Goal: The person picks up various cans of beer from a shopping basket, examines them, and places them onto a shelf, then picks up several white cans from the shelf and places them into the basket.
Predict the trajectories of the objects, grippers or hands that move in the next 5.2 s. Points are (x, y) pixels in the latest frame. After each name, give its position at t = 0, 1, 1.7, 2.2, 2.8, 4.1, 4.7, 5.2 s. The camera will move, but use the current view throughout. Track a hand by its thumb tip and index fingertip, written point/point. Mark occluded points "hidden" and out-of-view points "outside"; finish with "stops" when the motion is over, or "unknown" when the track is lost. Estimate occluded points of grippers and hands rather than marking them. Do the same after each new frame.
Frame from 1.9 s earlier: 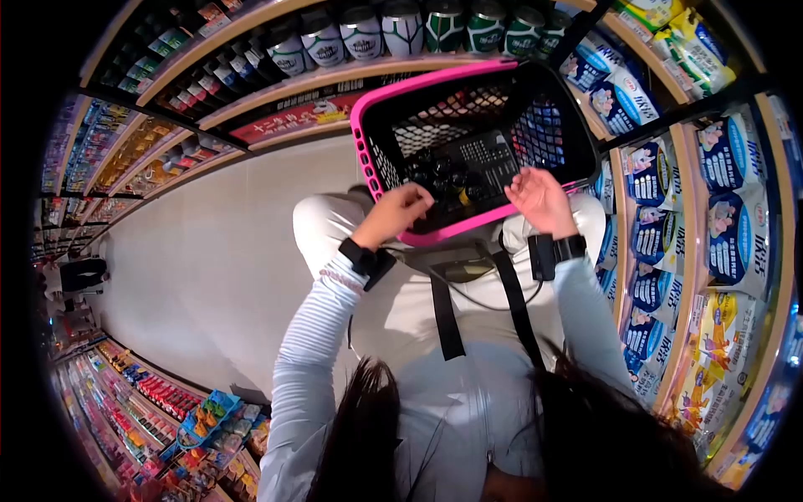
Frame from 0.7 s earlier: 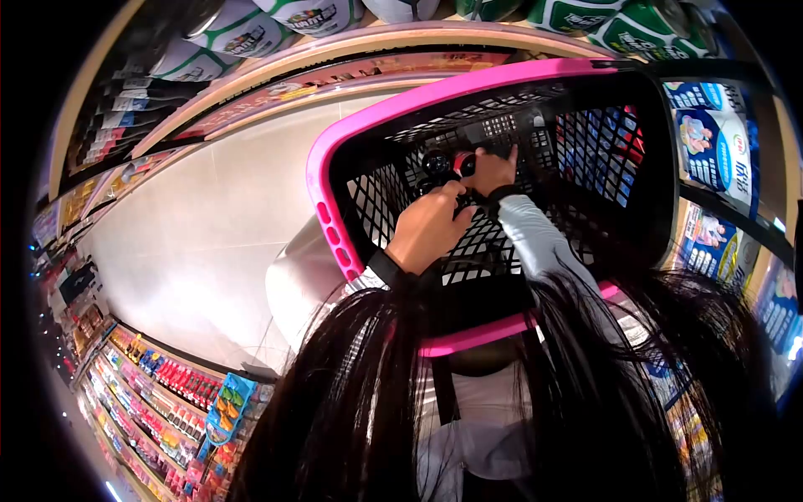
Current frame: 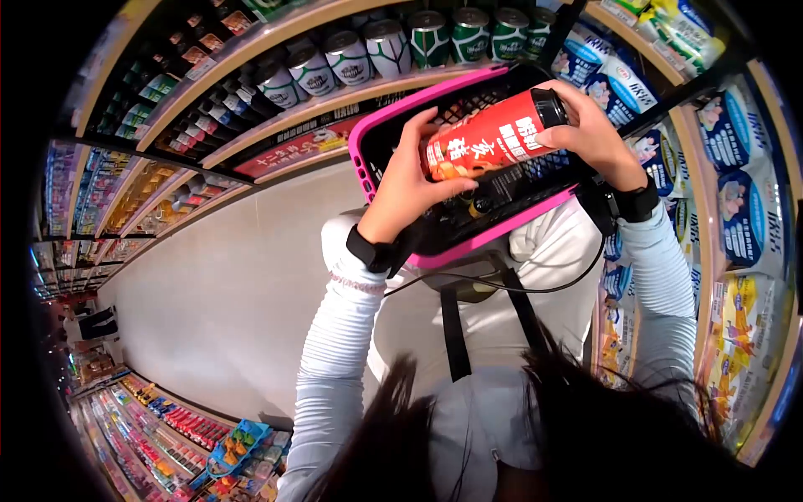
red beer can with pig design: (493, 134) (589, 290) (579, 217) (575, 203) (566, 201) hidden hidden hidden
left hand: (473, 186)/(440, 114) (523, 375)/(546, 241) (553, 280)/(505, 210) (553, 266)/(508, 198) (552, 274)/(517, 202) unknown
right hand: (536, 135)/(527, 102) (638, 347)/(588, 191) (595, 260)/(576, 173) (603, 236)/(578, 163) (599, 219)/(578, 149) unknown

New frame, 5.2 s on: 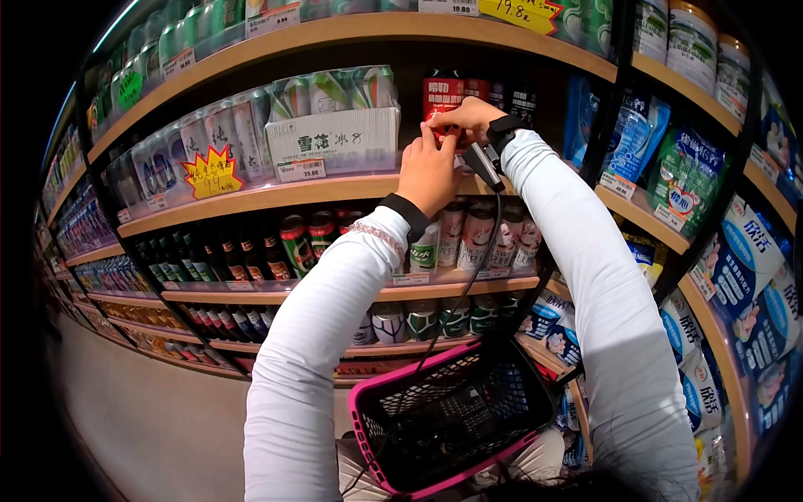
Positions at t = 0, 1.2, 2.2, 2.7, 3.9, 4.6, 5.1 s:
red beer can with pig design: (442, 103) (418, 98) stops
lime green beer can: hidden hidden hidden hidden (435, 430) (468, 412) (523, 452)
left hand: (454, 169)/(450, 136) (452, 147)/(450, 146) (491, 252)/(501, 233) (431, 437)/(427, 432) (434, 436)/(430, 429) (453, 429)/(444, 395) (511, 480)/(488, 448)
right hand: (428, 122)/(435, 125) (411, 95)/(417, 65) (507, 130)/(495, 123) (474, 405)/(467, 408) (435, 438)/(438, 424) (496, 408)/(493, 396) (548, 456)/(555, 427)

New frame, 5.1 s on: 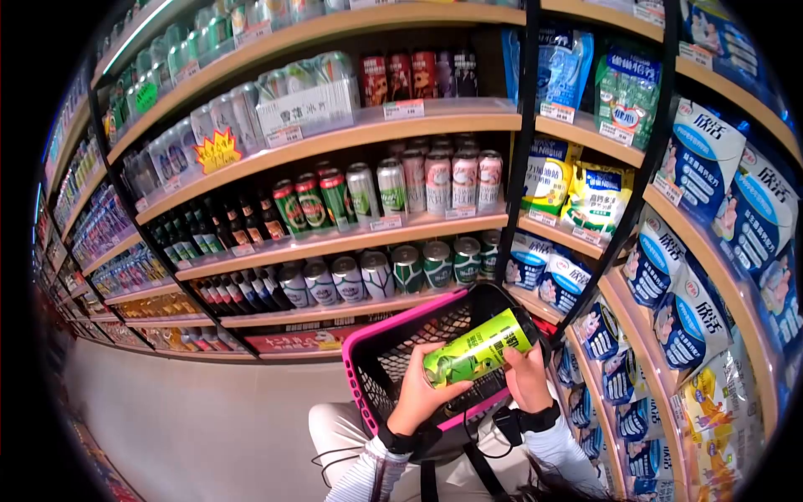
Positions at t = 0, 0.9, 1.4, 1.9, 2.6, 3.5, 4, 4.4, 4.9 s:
lime green beer can: (479, 349) (492, 344) (479, 343) (479, 325) (425, 57) (380, 79) (376, 80) stops
left hand: (471, 383)/(443, 346) (476, 394)/(461, 359) (461, 394)/(448, 364) (474, 386)/(439, 343) (400, 94)/(389, 58) (369, 66)/(371, 50) (379, 55)/(380, 49) (379, 55)/(377, 51) (358, 63)/(365, 62)
right hand: (505, 350)/(511, 323) (502, 358)/(499, 323) (503, 352)/(486, 319) (498, 340)/(488, 309) (405, 86)/(426, 56) (365, 90)/(371, 79) (376, 95)/(378, 93) stops

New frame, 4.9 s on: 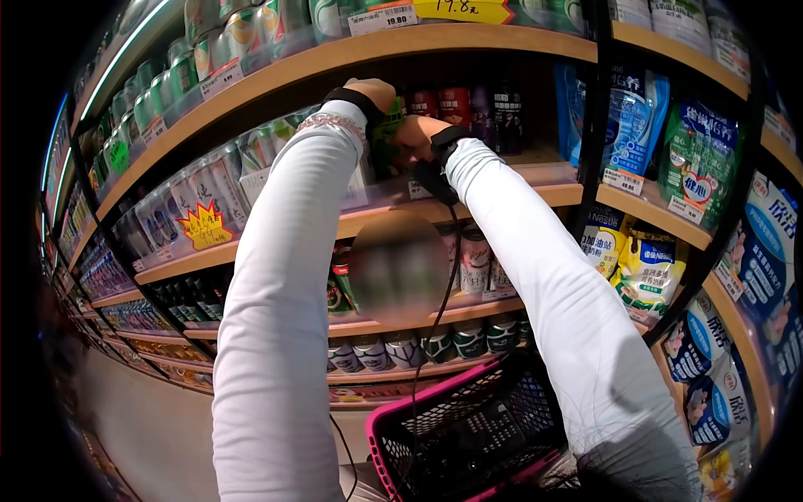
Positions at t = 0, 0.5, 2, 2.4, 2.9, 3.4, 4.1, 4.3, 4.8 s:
yellow beer can with goat design: hidden hidden (471, 458) (473, 465) (469, 451) (471, 466) outside outside outside
left hand: (370, 111)/(380, 107) (377, 114)/(382, 110) (453, 451)/(450, 448) (467, 470)/(467, 465) (463, 454)/(455, 445) (449, 465)/(451, 441) outside outside outside
right hand: (395, 153)/(393, 151) (403, 153)/(389, 149) (474, 443)/(481, 446) (466, 463)/(476, 460) (474, 459)/(467, 451) (495, 470)/(487, 455) outside/(540, 478) outside/(545, 485) outside/(564, 483)

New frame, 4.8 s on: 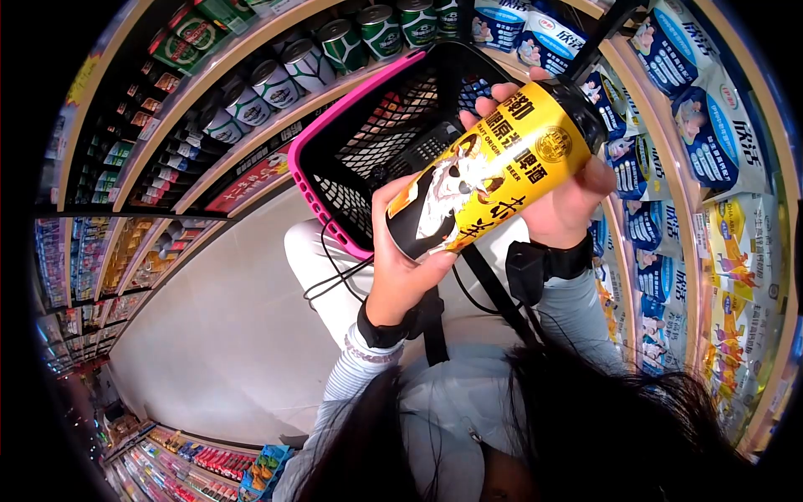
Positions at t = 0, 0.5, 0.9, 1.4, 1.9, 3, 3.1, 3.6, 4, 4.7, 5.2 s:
yellow beer can with goat design: (492, 171) (480, 166) (466, 158) (458, 152) outside hidden hidden hidden hidden hidden hidden
left hand: (457, 254)/(413, 177) (470, 241)/(392, 194) (465, 235)/(383, 193) (454, 220)/(378, 189) (356, 71)/outside unknown
right hand: (639, 172)/(524, 68) (569, 128)/(478, 83) (492, 172)/(454, 106) (455, 194)/(431, 123) outside unknown

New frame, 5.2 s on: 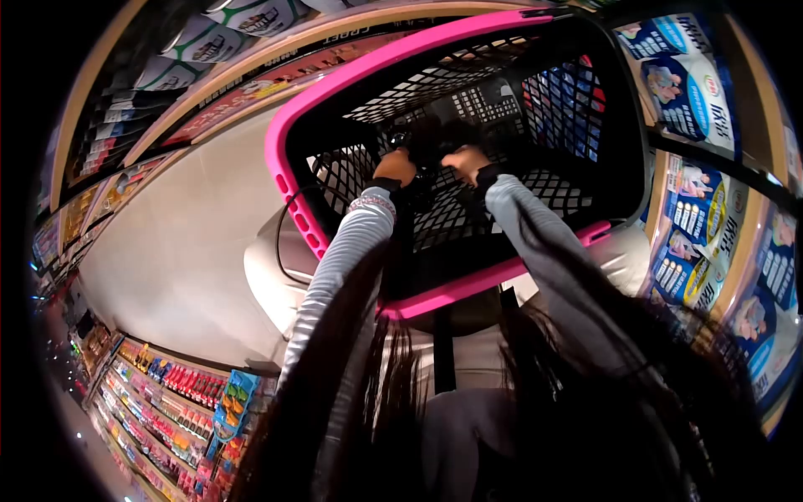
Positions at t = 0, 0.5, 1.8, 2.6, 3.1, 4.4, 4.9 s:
red beer can with horse design: hidden (418, 172) (561, 459) outside outside outside outside
left hand: (413, 164)/(408, 155) (416, 179)/(414, 166) (511, 490)/(519, 458) outside outside outside/(546, 463) outside/(557, 475)
right hand: (439, 164)/(445, 162) (412, 161)/(418, 159) (629, 459)/(633, 426) outside outside outside outside

